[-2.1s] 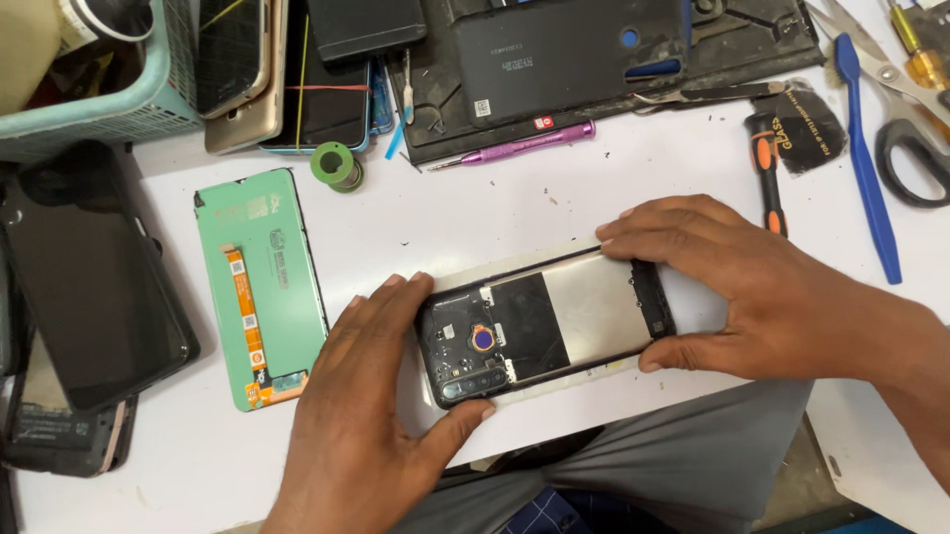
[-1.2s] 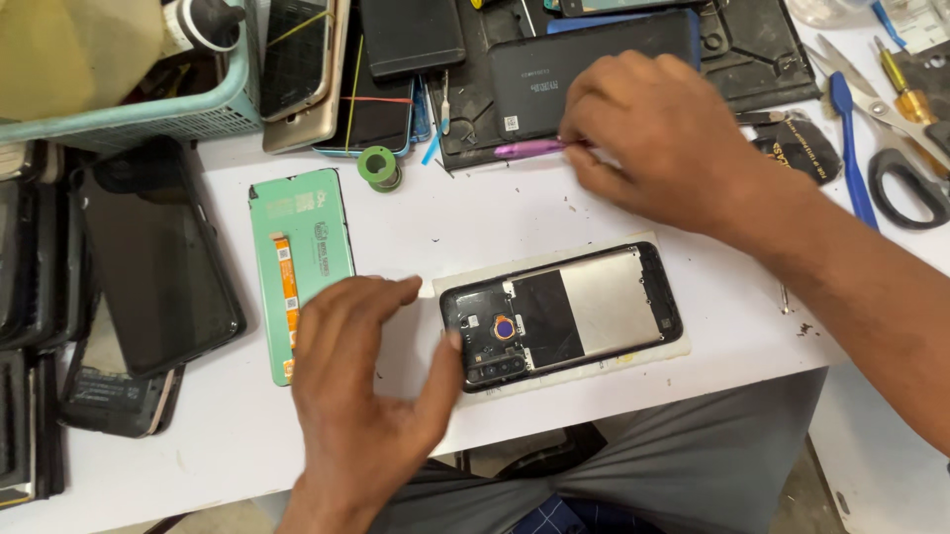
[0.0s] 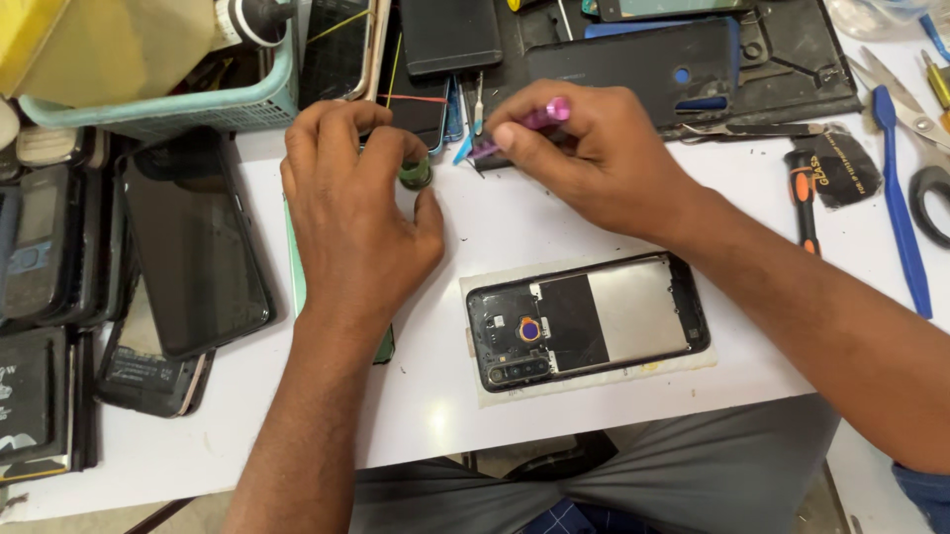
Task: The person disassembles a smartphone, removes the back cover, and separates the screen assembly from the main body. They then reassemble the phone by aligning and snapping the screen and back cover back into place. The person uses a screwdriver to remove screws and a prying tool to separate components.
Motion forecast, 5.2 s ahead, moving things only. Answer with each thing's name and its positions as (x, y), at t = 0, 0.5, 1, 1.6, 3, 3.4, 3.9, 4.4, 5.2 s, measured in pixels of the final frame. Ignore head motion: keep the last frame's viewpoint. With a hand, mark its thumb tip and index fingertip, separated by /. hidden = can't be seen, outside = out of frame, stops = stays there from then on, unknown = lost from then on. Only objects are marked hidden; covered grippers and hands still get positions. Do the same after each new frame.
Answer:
purple precision screwdriver: (512, 133) (530, 142) (498, 159) (475, 174) (763, 375) (745, 365) (737, 331) (737, 359) (937, 283)
left hand: (424, 196)/(414, 164) (418, 188)/(414, 157) (420, 174)/(417, 163) (401, 170)/(400, 151) (632, 381)/(650, 341) (644, 358)/(656, 333) (645, 327)/(640, 319) (642, 323)/(640, 324) (660, 346)/(670, 315)
right hand: (503, 139)/(495, 134) (522, 141)/(517, 141) (491, 173)/(468, 146) (488, 185)/(494, 161) (739, 379)/(725, 353) (730, 377)/(728, 354) (731, 333)/(739, 317) (737, 349)/(727, 316) outside/(915, 266)

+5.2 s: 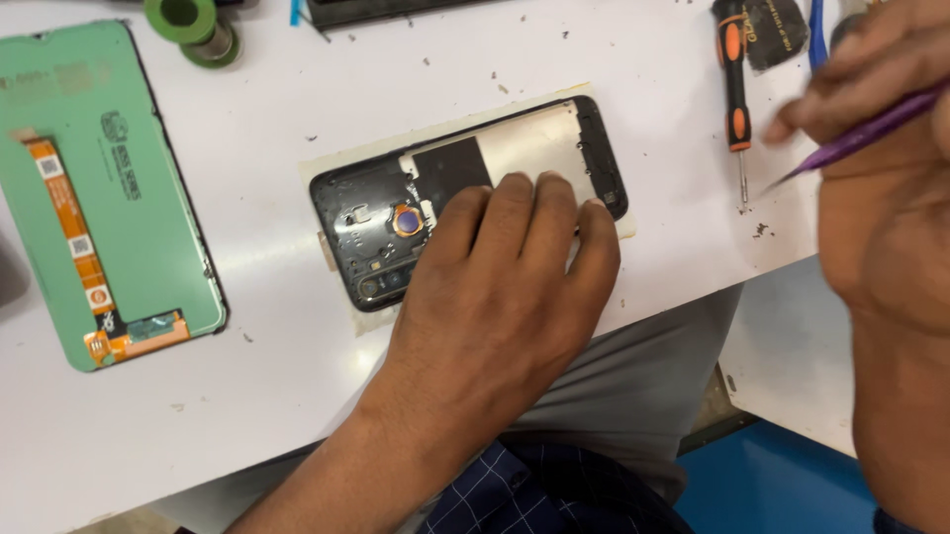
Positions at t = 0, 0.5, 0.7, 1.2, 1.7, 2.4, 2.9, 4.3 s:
purple precision screwdriver: (864, 135) (816, 156) (796, 173) (769, 178) (708, 158) (682, 180) (630, 205) hidden
left hand: (575, 249)/(585, 210) (560, 260)/(580, 217) (570, 259)/(578, 222) (567, 262)/(575, 225) (560, 268)/(587, 210) (611, 223)/(608, 206) (560, 256)/(588, 221) (564, 238)/(587, 214)
right hand: (933, 104)/(833, 124) (754, 175)/(751, 146) (730, 193)/(732, 161) (701, 198)/(712, 172) (607, 200)/(649, 194) (670, 223)/(664, 146) (678, 210)/(679, 177) (725, 201)/(666, 179)

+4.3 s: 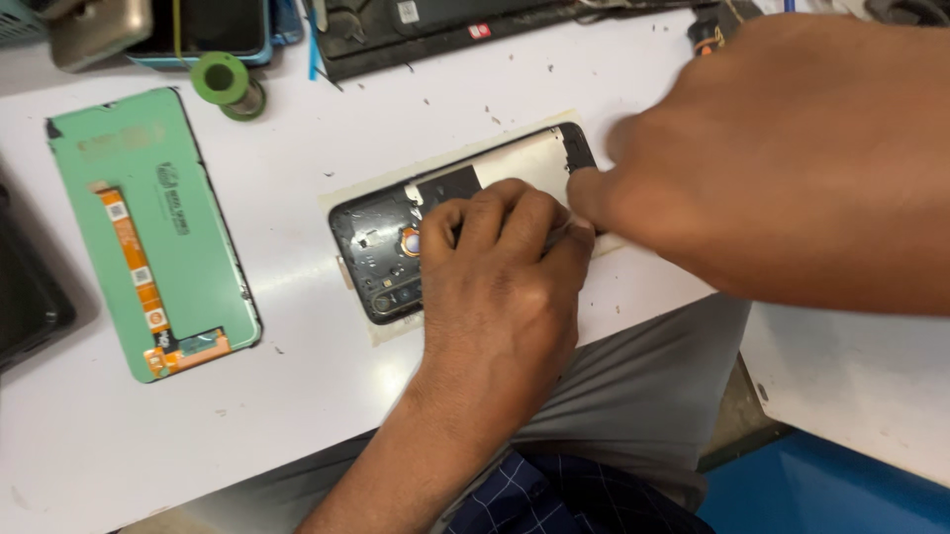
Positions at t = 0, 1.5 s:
left hand: (564, 252)/(583, 229) (563, 275)/(585, 226)
right hand: (715, 210)/(659, 192) (549, 70)/(535, 45)

